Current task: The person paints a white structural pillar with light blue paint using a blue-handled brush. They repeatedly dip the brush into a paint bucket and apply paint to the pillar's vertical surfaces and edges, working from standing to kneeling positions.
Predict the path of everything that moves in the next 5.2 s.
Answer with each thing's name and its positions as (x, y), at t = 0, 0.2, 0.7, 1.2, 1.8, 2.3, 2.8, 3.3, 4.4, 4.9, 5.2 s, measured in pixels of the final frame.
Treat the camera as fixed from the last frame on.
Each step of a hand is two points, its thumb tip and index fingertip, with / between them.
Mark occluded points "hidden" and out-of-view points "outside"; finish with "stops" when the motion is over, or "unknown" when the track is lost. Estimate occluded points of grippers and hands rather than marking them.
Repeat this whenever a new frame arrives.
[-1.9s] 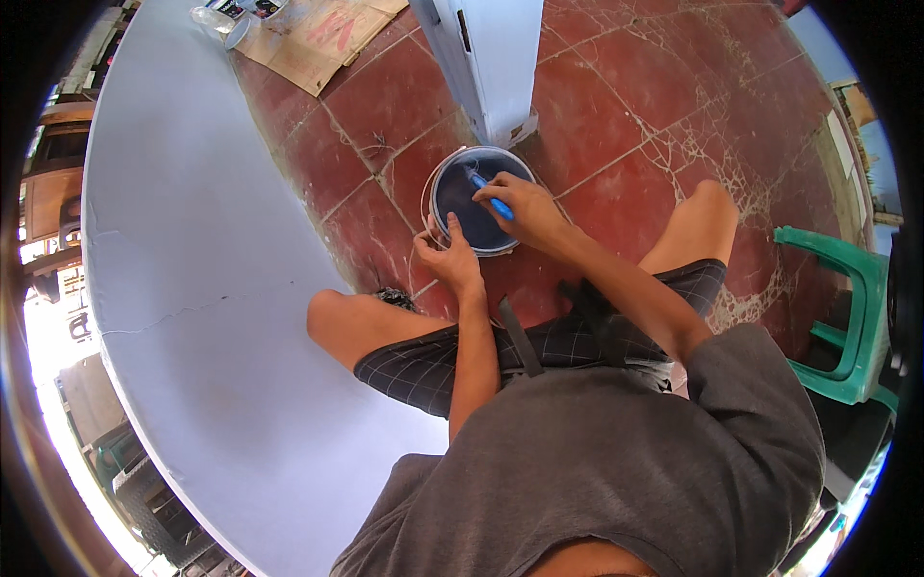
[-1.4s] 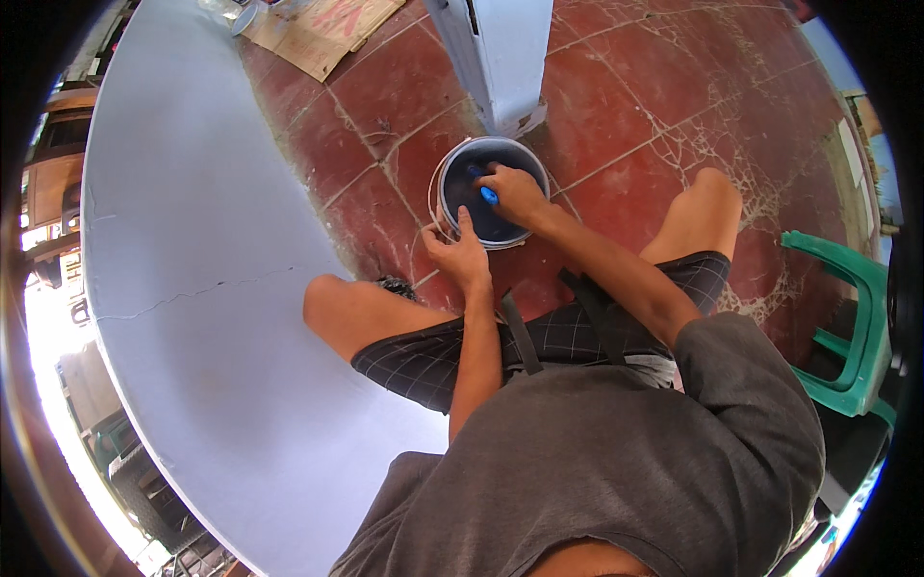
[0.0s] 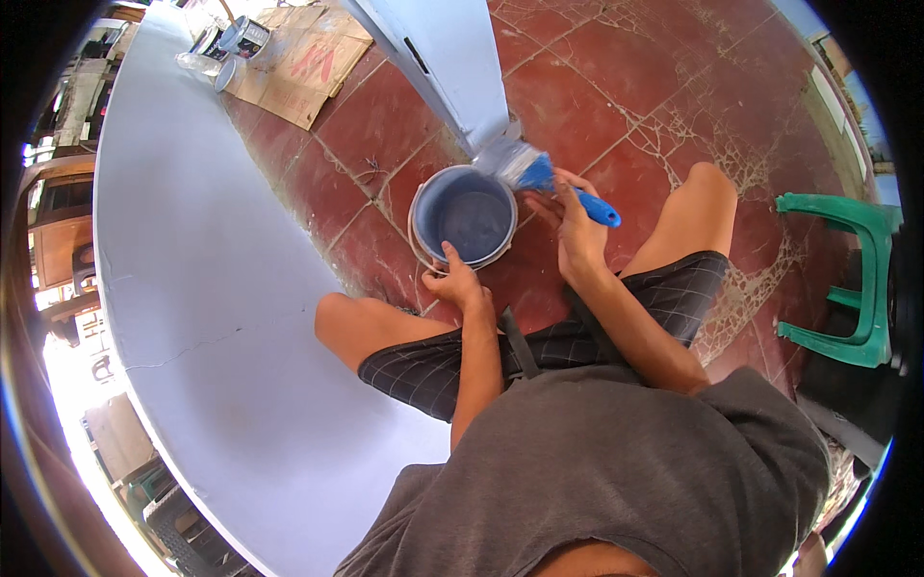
blue-handled paintbrush: (540, 175) (537, 154) (528, 122) (517, 139) (535, 128) (730, 39) (535, 153) hidden (547, 128) (581, 138) (585, 132)
paint bucket with red and turquoise label: (463, 218) (447, 221) (437, 222) stops
left hand: (445, 241)/(442, 261) (430, 246)/(433, 265) (421, 246)/(419, 267) (422, 252)/(419, 273) (422, 252)/(420, 273) (422, 247)/(419, 273) (414, 247)/(423, 271) (405, 253)/(418, 280) (400, 262)/(412, 258) (401, 245)/(367, 248) (245, 203)/(208, 181)
right hand: (558, 175)/(552, 171) (553, 157)/(551, 151) (542, 118)/(540, 113) (527, 145)/(528, 140) (546, 127)/(545, 123) outside (545, 147)/(541, 147) unknown

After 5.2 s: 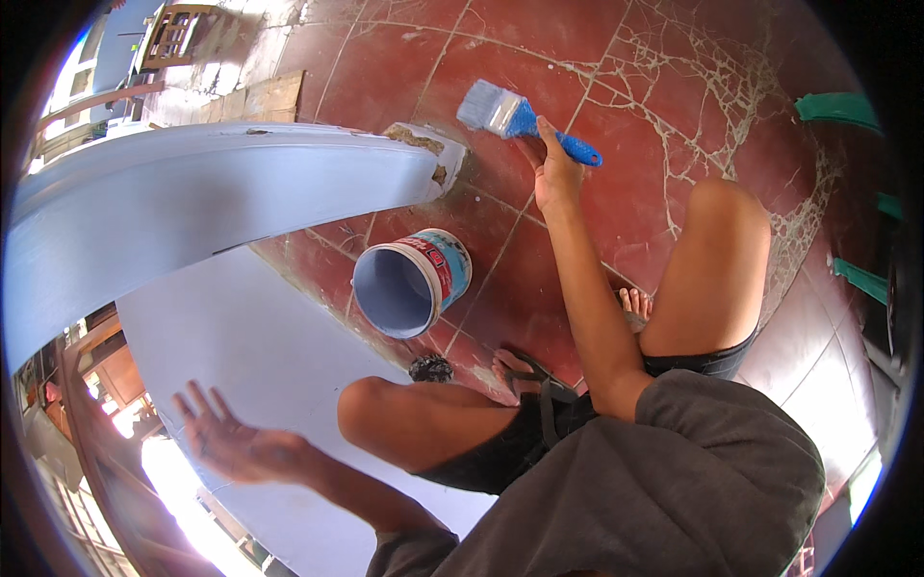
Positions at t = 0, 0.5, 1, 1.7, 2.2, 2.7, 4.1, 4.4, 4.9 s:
blue-handled paintbrush: (527, 123) (525, 159) (507, 158) (496, 156) (477, 190) (479, 192) (476, 218) (471, 208) (478, 200)
left hand: (206, 433)/(184, 414) (290, 383)/(253, 336) (274, 433)/(233, 407) (320, 473)/(278, 459) (325, 475)/(312, 462) (318, 485)/(310, 479) (311, 523)/(318, 499) (308, 522)/(317, 501) (292, 511)/(304, 489)
right hand: (542, 127)/(541, 125) (540, 158)/(538, 154) (513, 152)/(516, 153) (497, 150)/(502, 153) (479, 189)/(484, 192) (483, 184)/(487, 189) (479, 209)/(483, 212) (473, 200)/(479, 202) (483, 194)/(488, 195)

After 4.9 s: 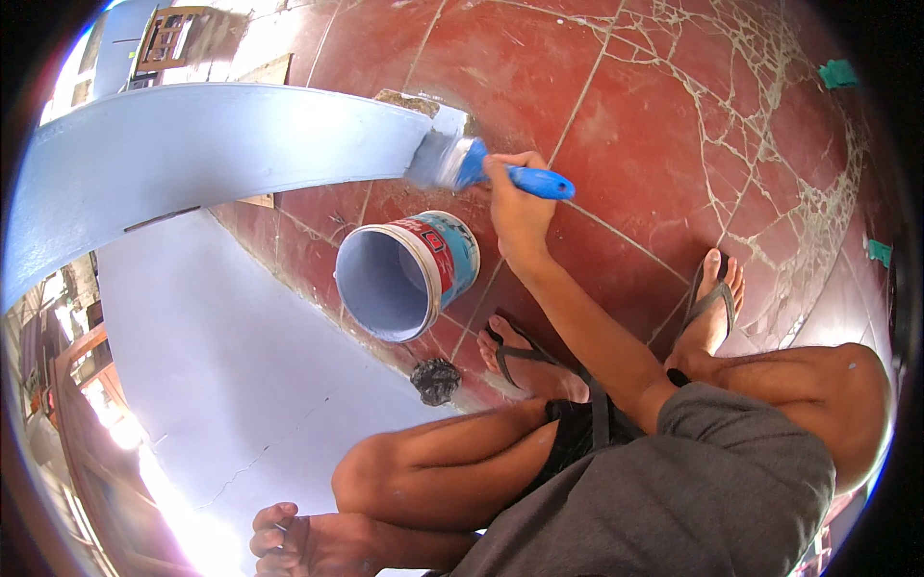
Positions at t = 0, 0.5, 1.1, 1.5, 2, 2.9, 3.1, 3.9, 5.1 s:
blue-handled paintbrush: (481, 169) (481, 179) (474, 189) (456, 198) (466, 179) (504, 124) (494, 134) (465, 171) (456, 129)
left hand: (251, 559)/(264, 536) (256, 564)/(265, 543) (264, 574)/(272, 552) outside/(264, 550) outside/(272, 556) outside/(284, 570) outside/(280, 563) outside/(271, 552) outside
right hand: (487, 161)/(493, 163) (484, 171)/(492, 177) (478, 185)/(484, 190) (457, 197)/(463, 194) (472, 188)/(477, 181) (511, 114)/(517, 120) (500, 125)/(507, 132) (465, 162)/(476, 165) (470, 117)/(482, 120)

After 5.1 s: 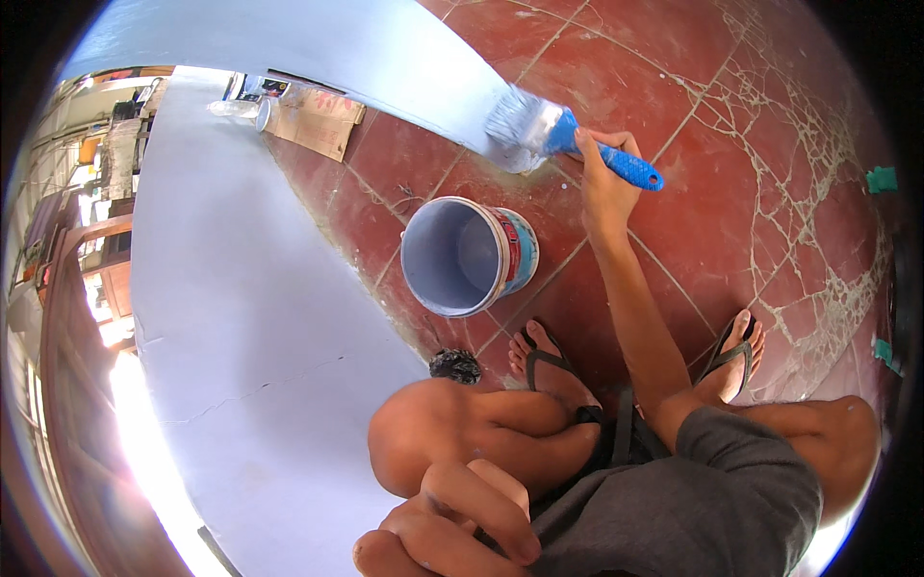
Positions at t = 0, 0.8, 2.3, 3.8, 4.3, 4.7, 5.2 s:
blue-handled paintbrush: (566, 136) (509, 4) (505, 158) (682, 163) (679, 172) (648, 185) (630, 180)
left hand: outside outside outside/(393, 575) (339, 320)/(349, 318) (406, 287)/(418, 290) (406, 287)/(414, 302) (416, 265)/(427, 282)
right hand: (582, 130)/(589, 136) outside (518, 143)/(532, 157) (709, 170)/(700, 166) (708, 163)/(689, 164) (674, 169)/(660, 169) (640, 161)/(636, 156)

